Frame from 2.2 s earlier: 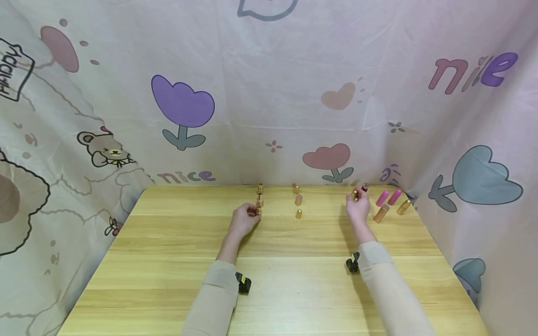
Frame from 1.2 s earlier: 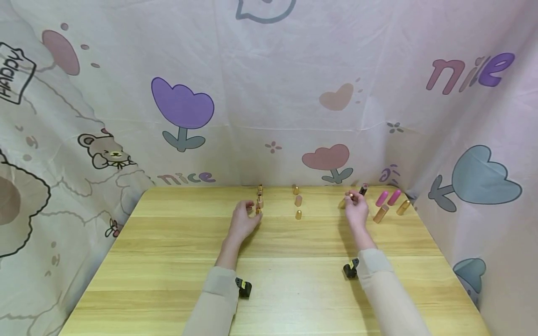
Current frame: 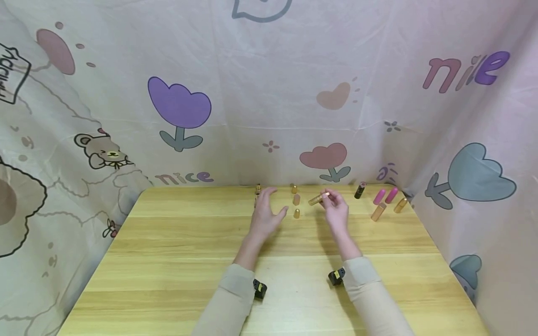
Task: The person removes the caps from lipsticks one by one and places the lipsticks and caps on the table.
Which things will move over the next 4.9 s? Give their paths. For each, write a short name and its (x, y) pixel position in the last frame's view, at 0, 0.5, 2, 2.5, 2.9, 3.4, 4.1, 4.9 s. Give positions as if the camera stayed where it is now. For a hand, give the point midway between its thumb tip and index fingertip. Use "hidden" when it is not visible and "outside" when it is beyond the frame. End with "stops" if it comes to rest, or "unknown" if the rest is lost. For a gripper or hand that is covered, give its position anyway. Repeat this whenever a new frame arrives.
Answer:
gold lipstick: (315, 200) (306, 202) (291, 209) (291, 209) (291, 208) (275, 201) (259, 202) (252, 219)
gold lipstick cap: (324, 195) (315, 197) (301, 203) (301, 203) (301, 203) (317, 195) (306, 199) (300, 215)
left hand: (276, 199) (286, 202) (288, 210) (288, 210) (287, 210) (270, 204) (255, 206) (247, 225)
right hand: (321, 194) (311, 195) (297, 201) (297, 202) (297, 201) (315, 192) (299, 201) (293, 217)

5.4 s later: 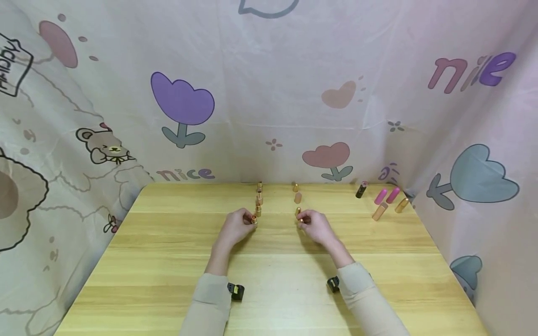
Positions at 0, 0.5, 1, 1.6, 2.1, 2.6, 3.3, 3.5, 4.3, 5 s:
black lipstick: (360, 192) (360, 192) (360, 192) (360, 192) (360, 192) (362, 188) (362, 188) (356, 194) (346, 194) (328, 193)
clear dark lipstick cap: (363, 185) (363, 185) (363, 185) (363, 185) (363, 185) (365, 184) (365, 185) (363, 186) (353, 189) (337, 191)
left hand: (249, 226) (251, 226) (251, 226) (251, 225) (251, 225) (250, 226) (250, 226) (251, 226) (250, 223) (251, 205)
right hand: (294, 224) (293, 226) (292, 223) (320, 202) (355, 189) (363, 185) (360, 184) (358, 184) (352, 185) (336, 188)

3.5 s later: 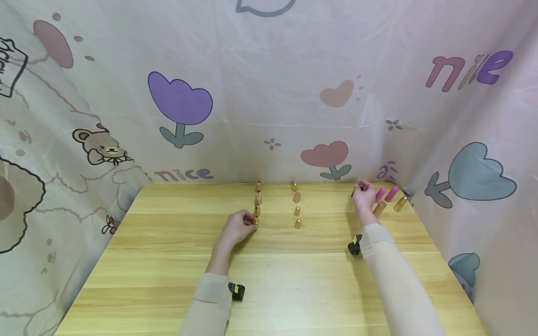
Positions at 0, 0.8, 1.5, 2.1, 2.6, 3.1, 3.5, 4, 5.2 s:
black lipstick: (355, 193) (345, 193) (327, 193) (303, 199) (290, 207) (287, 209) (286, 210) (286, 211) (266, 208)
clear dark lipstick cap: (361, 185) (351, 188) (336, 190) (311, 195) (298, 203) (295, 205) (296, 206) (296, 207) (319, 201)
left hand: (250, 226) (249, 223) (250, 205) (272, 197) (287, 203) (287, 210) (287, 211) (286, 213) (262, 210)
right hand: (357, 183) (351, 184) (334, 187) (310, 192) (298, 199) (295, 201) (295, 201) (295, 203) (320, 198)

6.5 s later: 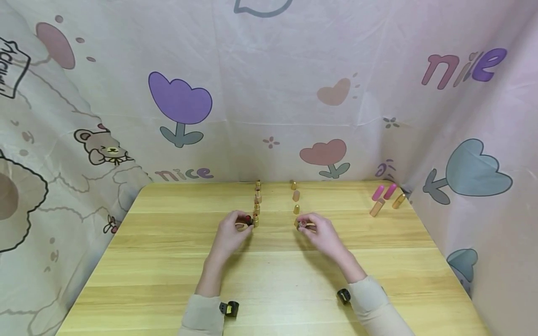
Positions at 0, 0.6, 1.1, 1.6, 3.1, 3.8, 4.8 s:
rose-gold lipstick: (375, 211) (375, 211) (375, 211) (375, 211) (375, 211) (375, 211) (362, 207)
left hand: (245, 225) (247, 233) (249, 235) (249, 235) (250, 235) (249, 234) (248, 222)
right hand: (293, 227) (293, 233) (292, 234) (292, 232) (387, 201) (378, 202) (368, 200)

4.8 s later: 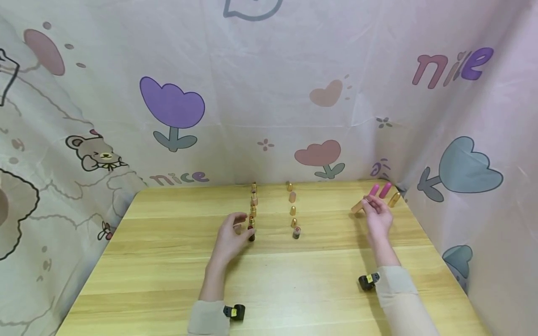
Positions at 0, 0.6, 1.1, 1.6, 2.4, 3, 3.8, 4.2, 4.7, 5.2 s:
rose-gold lipstick: (357, 207) (342, 203) (329, 206) (314, 209) (299, 215) (296, 215) (294, 216) (285, 220) (278, 219) (271, 221)
rose-gold lipstick cap: (366, 201) (353, 198) (340, 199) (324, 202) (309, 208) (307, 208) (306, 209) (320, 205) (314, 208) (306, 216)
left hand: (244, 224) (261, 204) (276, 199) (291, 203) (297, 216) (294, 217) (293, 219) (282, 225) (275, 223) (268, 226)
right hand: (363, 199) (351, 196) (339, 198) (322, 200) (306, 207) (304, 206) (304, 208) (320, 203) (314, 207) (305, 216)

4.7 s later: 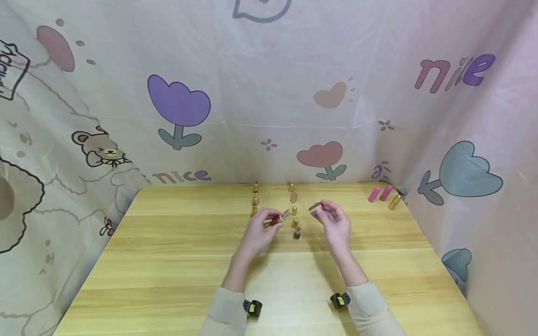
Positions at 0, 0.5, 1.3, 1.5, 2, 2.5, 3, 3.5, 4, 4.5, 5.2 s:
rose-gold lipstick: (280, 217) (274, 220) (257, 236) (253, 239) (252, 242) stops
rose-gold lipstick cap: (316, 208) (308, 216) (302, 236) (301, 242) (300, 247) stops
left hand: (276, 222) (270, 224) (253, 242) (249, 245) (247, 249) stops
right hand: (315, 207) (307, 216) (295, 238) (294, 245) (294, 252) (293, 253) (295, 245) (334, 211) (371, 196) (379, 192) (373, 192)

